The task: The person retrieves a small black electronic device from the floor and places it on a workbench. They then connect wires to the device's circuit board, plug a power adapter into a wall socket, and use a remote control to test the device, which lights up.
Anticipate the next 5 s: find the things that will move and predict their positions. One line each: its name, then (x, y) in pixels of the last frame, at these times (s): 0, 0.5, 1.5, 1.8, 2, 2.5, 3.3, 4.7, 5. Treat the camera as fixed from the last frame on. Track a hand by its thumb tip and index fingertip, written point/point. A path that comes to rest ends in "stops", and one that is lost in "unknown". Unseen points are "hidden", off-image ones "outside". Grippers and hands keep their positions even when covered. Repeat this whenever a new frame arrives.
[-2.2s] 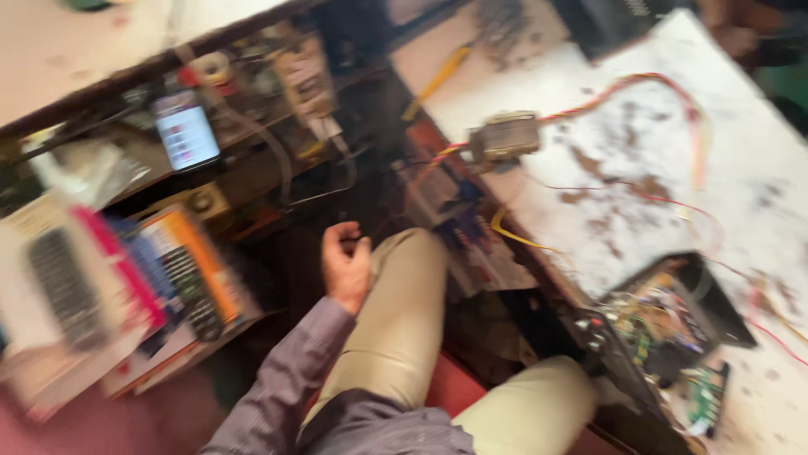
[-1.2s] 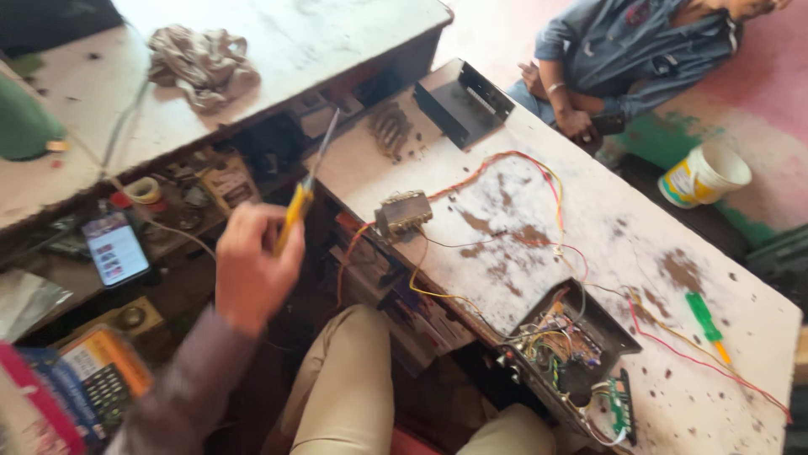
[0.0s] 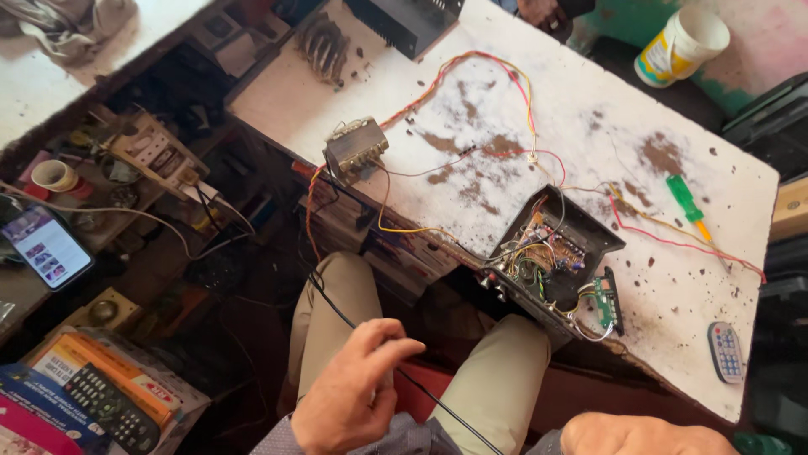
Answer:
yellow soldering iron: hidden hidden (460, 351) (444, 345) (444, 343) (430, 341) (424, 342) (417, 348) (415, 348)
left hand: (382, 383)/(417, 348) (410, 393)/(421, 349) (389, 288)/(403, 288) (384, 286)/(399, 278) (387, 285)/(402, 280) (377, 269)/(386, 275) (377, 268)/(387, 284) (379, 275)/(383, 284) (387, 278)/(382, 287)
right hand: outside/(672, 454) outside (456, 336)/(449, 328) (449, 332)/(442, 324) (444, 331)/(437, 323) (439, 331)/(432, 323) (438, 337)/(426, 330) (432, 348)/(412, 335) (430, 348)/(411, 336)

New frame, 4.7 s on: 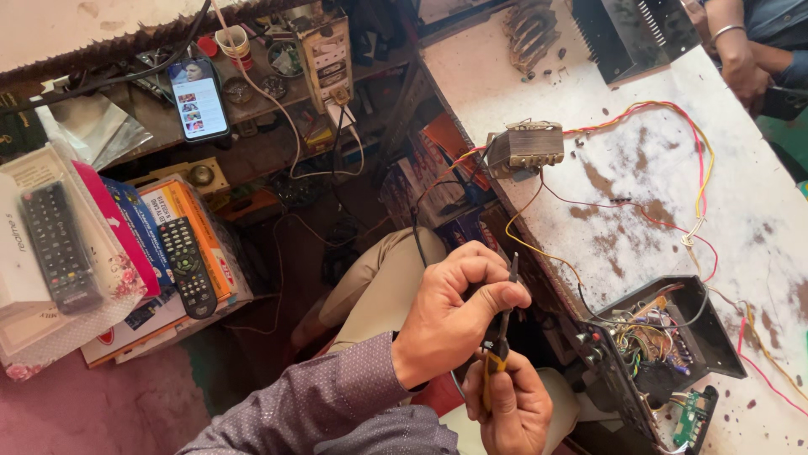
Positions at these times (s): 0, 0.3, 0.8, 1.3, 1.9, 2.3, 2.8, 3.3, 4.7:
yellow soldering iron: (491, 370) (489, 369) (492, 375) (502, 399) hidden hidden hidden (527, 386) (525, 41)
left hand: (515, 293)/(513, 303) (520, 299)/(508, 304) (525, 308)/(509, 309) (549, 333)/(537, 330) (573, 361)/(559, 358) (568, 360)/(554, 356) (562, 353)/(546, 351) (562, 340)/(558, 335) (347, 143)/(334, 127)
right hand: (504, 378)/(484, 353) (502, 377)/(482, 353) (510, 380)/(483, 357) (530, 401)/(500, 379) (545, 415)/(528, 369) (541, 411)/(525, 364) (537, 399)/(511, 356) (533, 405)/(501, 379) outside

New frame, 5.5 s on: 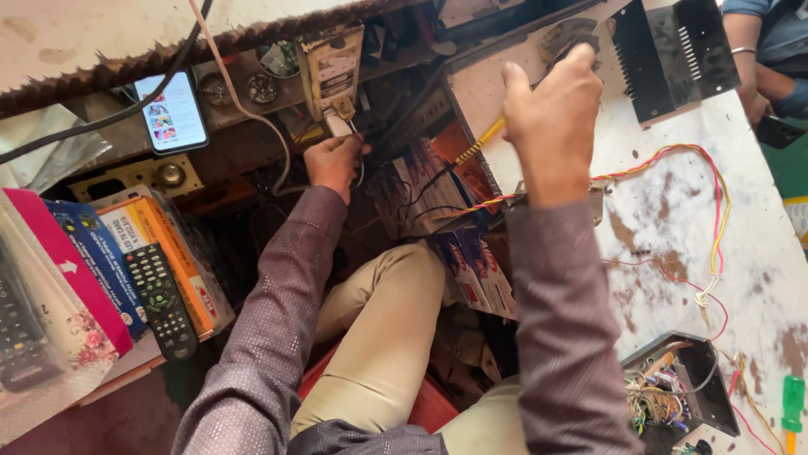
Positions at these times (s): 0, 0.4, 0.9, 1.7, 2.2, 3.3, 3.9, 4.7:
beige plug with black cord: (342, 107) (342, 107) (342, 107) (342, 107) (344, 108) (367, 136) (393, 272) outside
left hand: (358, 137)/(362, 139) (347, 142)/(343, 136) (318, 129)/(331, 123) (323, 126)/(326, 120) (328, 122)/(322, 126) (326, 110)/(315, 121) (365, 276)/(383, 270) outside/(420, 442)
right hand: (510, 64)/(556, 64) (394, 153)/(408, 155) (379, 223)/(390, 220) (379, 213)/(380, 210) (339, 127)/(363, 107) (355, 141)/(365, 132) (389, 287)/(388, 268) outside/(514, 438)

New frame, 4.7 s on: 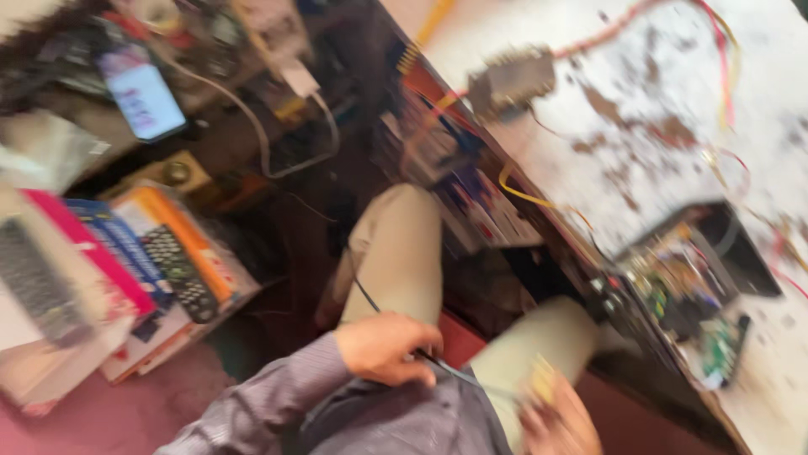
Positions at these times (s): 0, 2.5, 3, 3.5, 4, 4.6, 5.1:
yellow soldering iron: (433, 19) hidden outside outside stops
thin black power wire: (423, 141) (423, 141) (423, 141) (420, 149) (425, 147) (426, 138) (382, 197)
left hand: (428, 384)/(432, 357) (317, 215)/(318, 213) (339, 207)/(332, 199) (368, 177)/(364, 160) (399, 130)/(405, 118) (377, 150)/(376, 144) (351, 172)/(331, 152)
right hand: (553, 366)/(545, 353) outside outside/(420, 1) outside (415, 162)/(431, 161) (443, 162)/(460, 156) (369, 208)/(370, 227)

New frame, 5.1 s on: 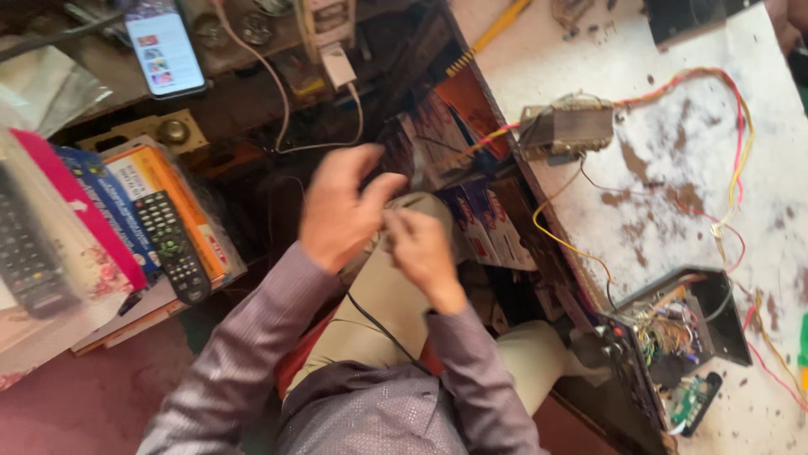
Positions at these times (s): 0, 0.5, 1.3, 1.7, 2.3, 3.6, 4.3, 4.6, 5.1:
thin black power wire: (394, 202) (374, 218) (355, 237) (353, 219) (354, 210) (359, 194) (375, 179) (376, 165) (371, 77)
left hand: (389, 182)/(371, 158) (315, 182)/(338, 175) (338, 145)/(343, 145) (334, 146)/(331, 142) (316, 134)/(319, 142) (350, 162)/(347, 158) (356, 114)/(360, 114) (348, 100)/(340, 95) (328, 54)/(337, 59)
right hand: (388, 216)/(384, 234) (428, 225)/(401, 235) (358, 150)/(356, 133) (339, 129)/(336, 130) (364, 114)/(356, 110) (368, 142)/(369, 141) (368, 125)/(364, 115) (378, 108)/(378, 112) (380, 102)/(379, 107)

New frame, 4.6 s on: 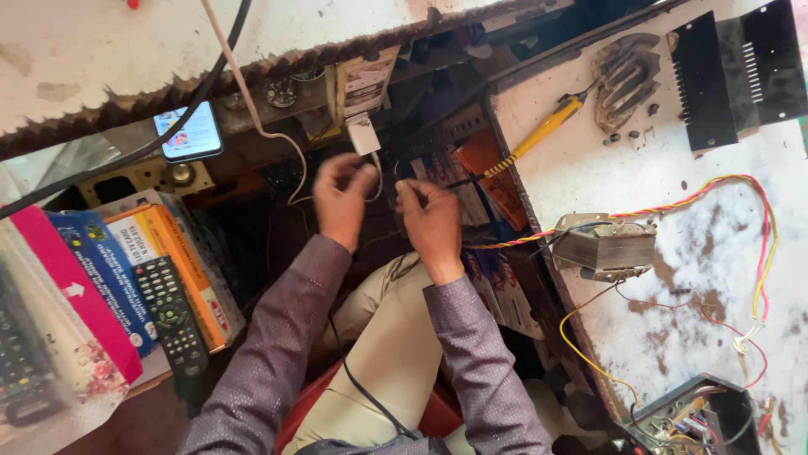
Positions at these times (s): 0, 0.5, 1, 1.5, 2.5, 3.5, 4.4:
white phone charger: (362, 134) (367, 135) (368, 137) (353, 184) (337, 166) (341, 163) (356, 152)
thin black power wire: (400, 263) (402, 168) (404, 174) (401, 171) (369, 142) (364, 137) (378, 136)
left hand: (369, 167)/(359, 159) (352, 118)/(359, 121) (350, 113)/(356, 118) (334, 156)/(338, 156) (336, 161)/(333, 159) (342, 161)/(335, 156) (355, 156)/(350, 143)
right hand: (400, 183)/(399, 184) (402, 174)/(400, 176) (403, 181)/(401, 184) (403, 179)/(401, 180) (370, 147)/(371, 155) (366, 141)/(366, 151) (373, 131)/(369, 132)

